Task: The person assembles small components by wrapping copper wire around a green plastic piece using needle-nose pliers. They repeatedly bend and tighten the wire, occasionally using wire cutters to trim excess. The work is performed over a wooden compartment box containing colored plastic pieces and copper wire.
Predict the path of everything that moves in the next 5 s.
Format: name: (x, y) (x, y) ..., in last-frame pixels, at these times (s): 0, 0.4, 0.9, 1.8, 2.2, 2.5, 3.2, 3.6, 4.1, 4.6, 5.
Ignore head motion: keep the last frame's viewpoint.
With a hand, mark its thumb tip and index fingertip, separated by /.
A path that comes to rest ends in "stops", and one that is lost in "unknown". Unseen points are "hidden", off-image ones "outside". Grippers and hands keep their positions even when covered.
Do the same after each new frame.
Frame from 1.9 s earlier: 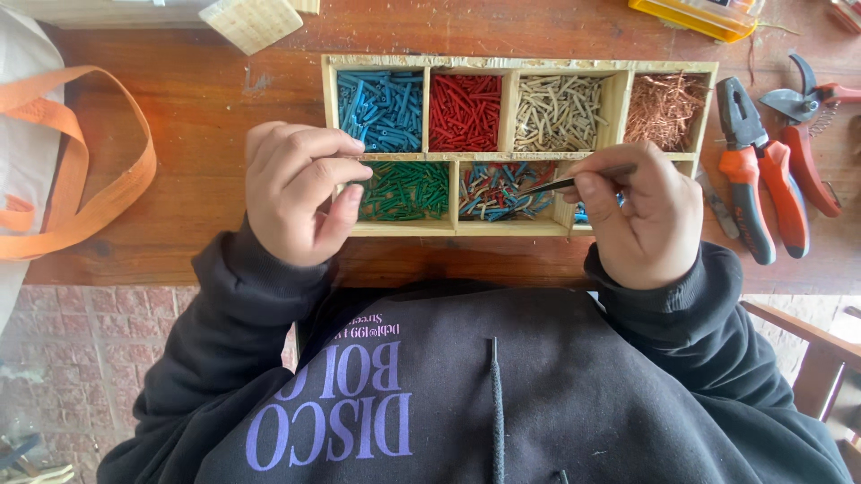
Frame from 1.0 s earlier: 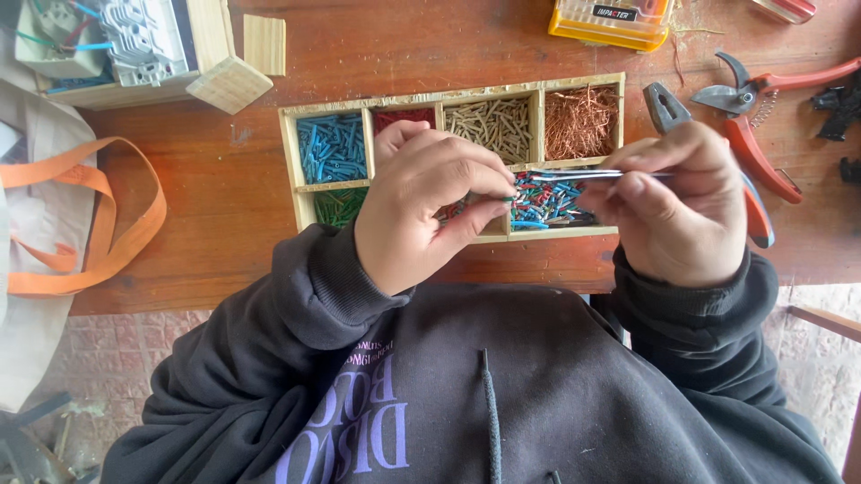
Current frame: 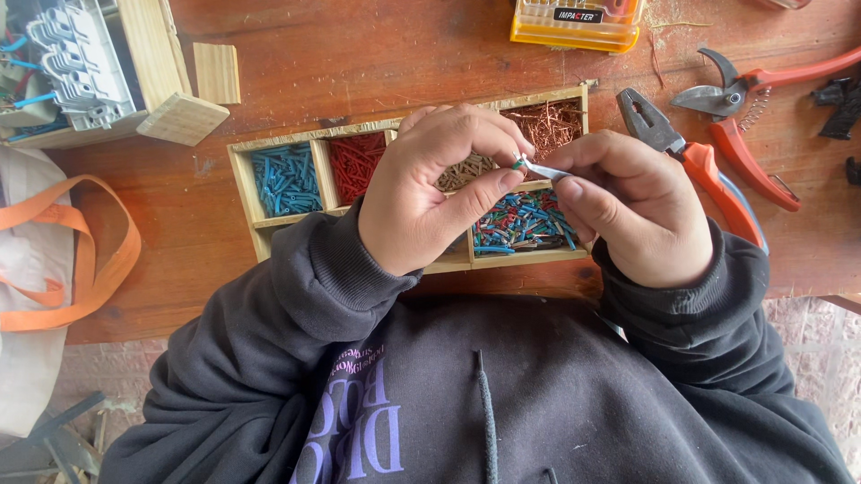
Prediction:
metal tweezers: (549, 172) (545, 177) (543, 185) (531, 187) (532, 188) (538, 194) (525, 187) (530, 167) (532, 151) (536, 159) (539, 156)
small green insulated wire piece: (519, 163) (520, 178) (523, 182) (527, 194) (527, 193) (530, 200) (536, 194) (537, 178) (538, 164) (537, 167) (534, 171)
left hand: (518, 171)/(517, 171) (520, 179)/(513, 189) (526, 181)/(529, 177) (522, 204)/(524, 188) (527, 203)/(507, 205) (527, 206)/(519, 196) (537, 204)/(528, 195) (541, 186)/(516, 186) (530, 169)/(511, 183) (529, 171)/(515, 178) (547, 199)/(526, 163)
right hand: (565, 183)/(549, 170) (555, 174)/(552, 166) (549, 191)/(539, 189) (540, 191)/(559, 209) (539, 191)/(545, 191) (551, 204)/(549, 214) (547, 187)/(552, 188) (544, 171)/(579, 203) (548, 163)/(571, 196) (546, 162)/(573, 198) (540, 175)/(562, 194)

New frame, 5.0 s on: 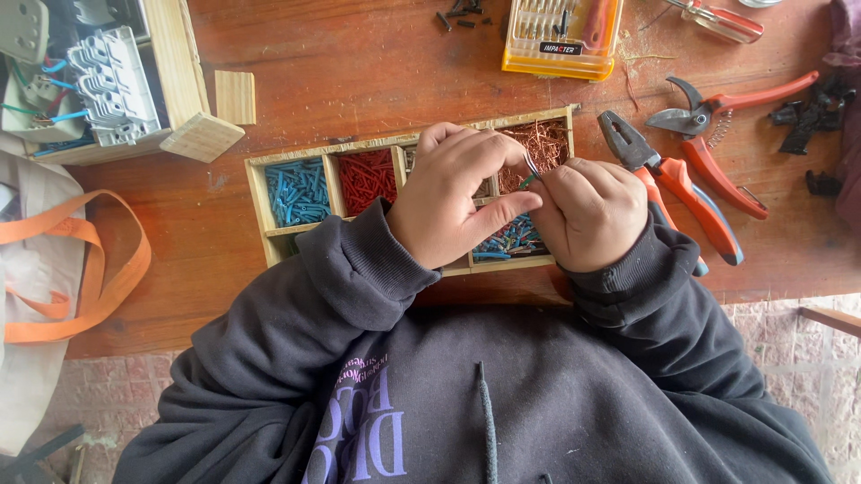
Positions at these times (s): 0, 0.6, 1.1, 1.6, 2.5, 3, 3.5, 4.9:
metal tweezers: (533, 167) (543, 179) (552, 183) (595, 159) (588, 226) stops
small green insulated wire piece: (529, 180) (539, 190) (537, 191) (526, 176) (530, 189) (540, 196) (548, 236) (523, 211)
red-handled pruning shears: (705, 124) (705, 124) (705, 124) (705, 124) (698, 129) (726, 163) (628, 326) (573, 264)
left hand: (542, 201)/(522, 170) (537, 181)/(526, 190) (537, 187)/(527, 191) (524, 176)/(522, 174) (523, 188)/(526, 183) (530, 195)/(529, 188) (541, 231)/(549, 236) (507, 197)/(527, 183)
right hand: (534, 183)/(555, 201) (545, 190)/(559, 210) (551, 192)/(562, 209) (588, 171)/(618, 203) (706, 190)/(720, 170) (767, 229)/(769, 215) (695, 424)/(593, 294) (605, 339)/(574, 292)

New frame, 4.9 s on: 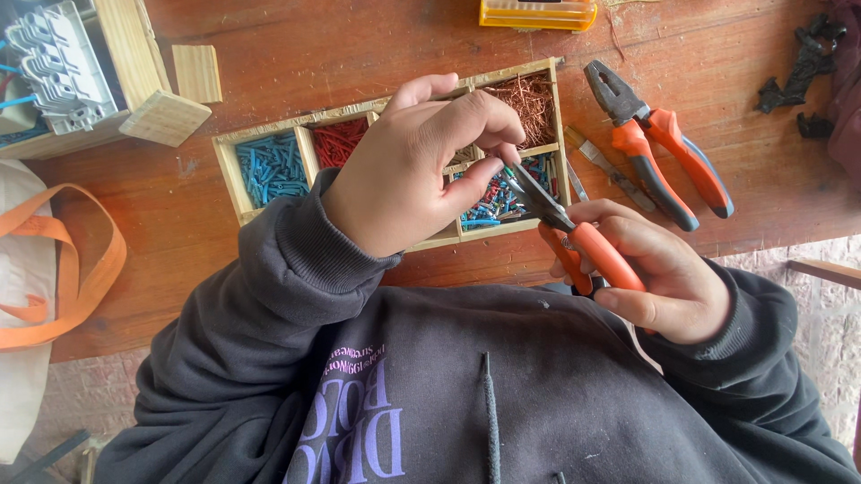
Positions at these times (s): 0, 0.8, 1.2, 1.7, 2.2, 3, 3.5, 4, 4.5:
small green insulated wire piece: (510, 171) (505, 172) (505, 171) (509, 170) (506, 170) (500, 159) (500, 154) (500, 151) (505, 132)
red-handled pruning shears: (565, 226) (558, 228) (555, 227) (557, 226) (556, 224) (548, 217) (547, 214) (544, 212) (544, 190)
left hand: (492, 158)/(512, 140) (486, 170)/(518, 158) (488, 173)/(519, 156) (509, 169)/(519, 147) (503, 153)/(502, 161) (502, 142)/(493, 153) (503, 137)/(493, 151) (503, 133)/(494, 147) (511, 111)/(500, 124)
right hand: (601, 298)/(567, 255) (590, 296)/(560, 254) (585, 297)/(557, 254) (582, 293)/(563, 261) (573, 287)/(575, 268) (569, 279)/(567, 261) (573, 277)/(569, 261) (567, 274)/(566, 259) (566, 254)/(573, 240)

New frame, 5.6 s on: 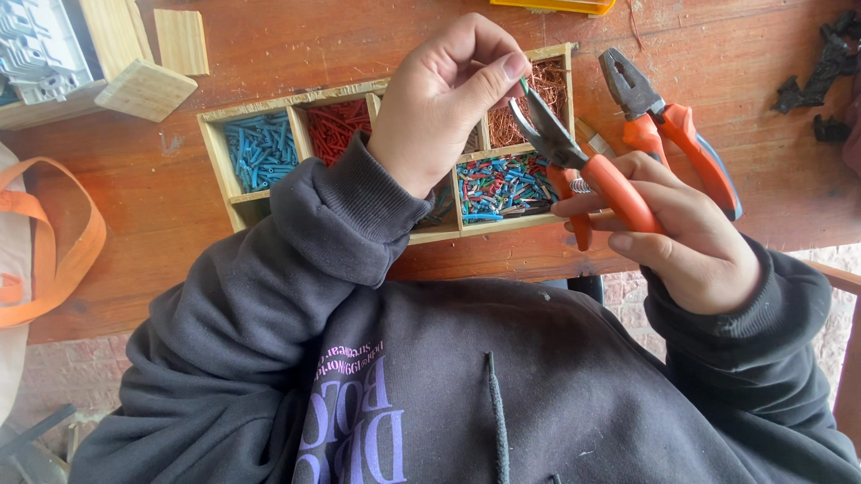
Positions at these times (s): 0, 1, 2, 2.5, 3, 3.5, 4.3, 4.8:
metal tweezers: (585, 185) (585, 185) (603, 114) (567, 85) (552, 99) (549, 95) (557, 95) (575, 115)
red-handled pruning shears: (573, 159) (713, 67) stops
left hand: (522, 61)/(516, 73) (524, 81)/(519, 88) (529, 68)/(531, 77) (525, 67)/(525, 69) (528, 74)/(525, 80) (532, 74)/(527, 80) (531, 87)/(530, 74) (529, 102)/(527, 67)
right hand: (618, 239)/(566, 204) (688, 140)/(726, 115) (597, 124)/(602, 118) (563, 97)/(551, 54) (561, 111)/(555, 102) (560, 108)/(556, 110) (561, 110)/(559, 106) (564, 123)/(572, 99)

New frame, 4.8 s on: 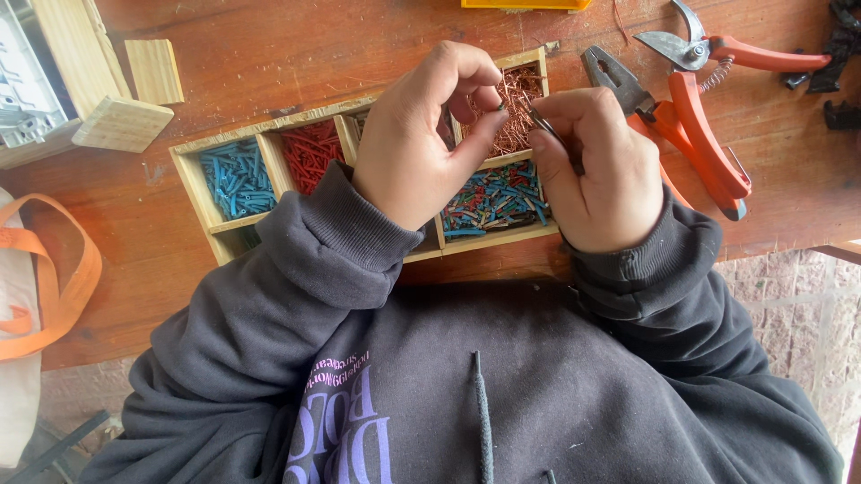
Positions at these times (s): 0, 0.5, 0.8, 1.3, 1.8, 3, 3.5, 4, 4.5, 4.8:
metal tweezers: (549, 129) (548, 111) (556, 108) (578, 103) (582, 103) (567, 108) (574, 102) (591, 95) (595, 96) (585, 90)
small green insulated wire piece: (502, 106) (510, 115) (515, 120) (524, 118) (524, 118) (515, 121) (514, 123) (506, 124) (504, 116) (501, 111)
left hand: (501, 117)/(492, 84) (503, 119)/(509, 98) (515, 121)/(507, 110) (521, 114)/(521, 111) (521, 115)/(514, 111) (519, 127)/(504, 122) (520, 124)/(498, 123) (517, 127)/(488, 131) (506, 118)/(500, 113) (500, 111)/(501, 107)
right hand: (542, 135)/(548, 109) (523, 115)/(548, 133) (531, 121)/(550, 127) (533, 113)/(545, 119) (540, 111)/(548, 112) (526, 114)/(539, 123) (532, 108)/(544, 121) (549, 96)/(557, 108) (556, 95)/(563, 96) (548, 78)/(562, 88)

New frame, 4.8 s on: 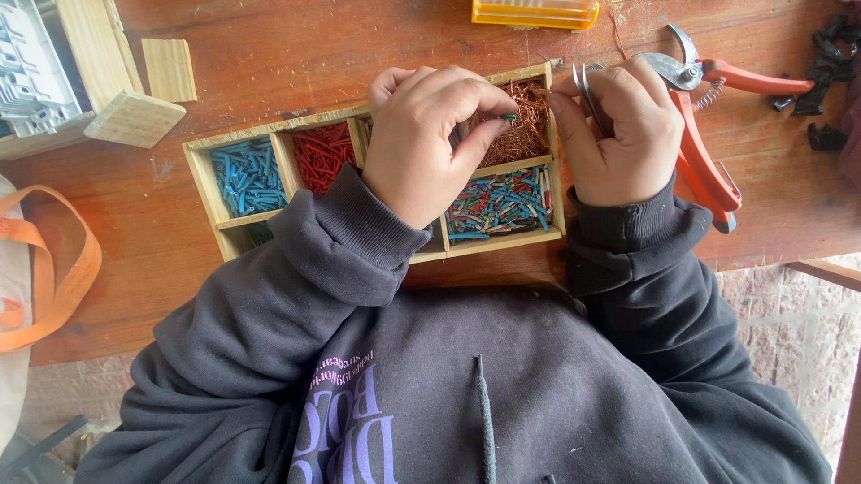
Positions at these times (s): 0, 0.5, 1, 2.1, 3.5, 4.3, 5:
metal tweezers: (589, 101) (562, 102) (625, 136) (587, 135) (580, 138) (542, 189) (392, 231)
small green insulated wire piece: (509, 118) (508, 107) (507, 106) (531, 138) (504, 147) hidden hidden
left hand: (507, 118)/(510, 114) (505, 110)/(501, 116) (499, 109)/(509, 105) (533, 146)/(526, 137) (499, 147)/(496, 141) (267, 238)/(264, 252) (252, 251)/(275, 247)
right hand: (553, 90)/(566, 99) (541, 96)/(543, 88) (585, 127)/(578, 126) (535, 132)/(533, 119) (546, 146)/(567, 103) (536, 190)/(546, 154) (391, 236)/(389, 222)

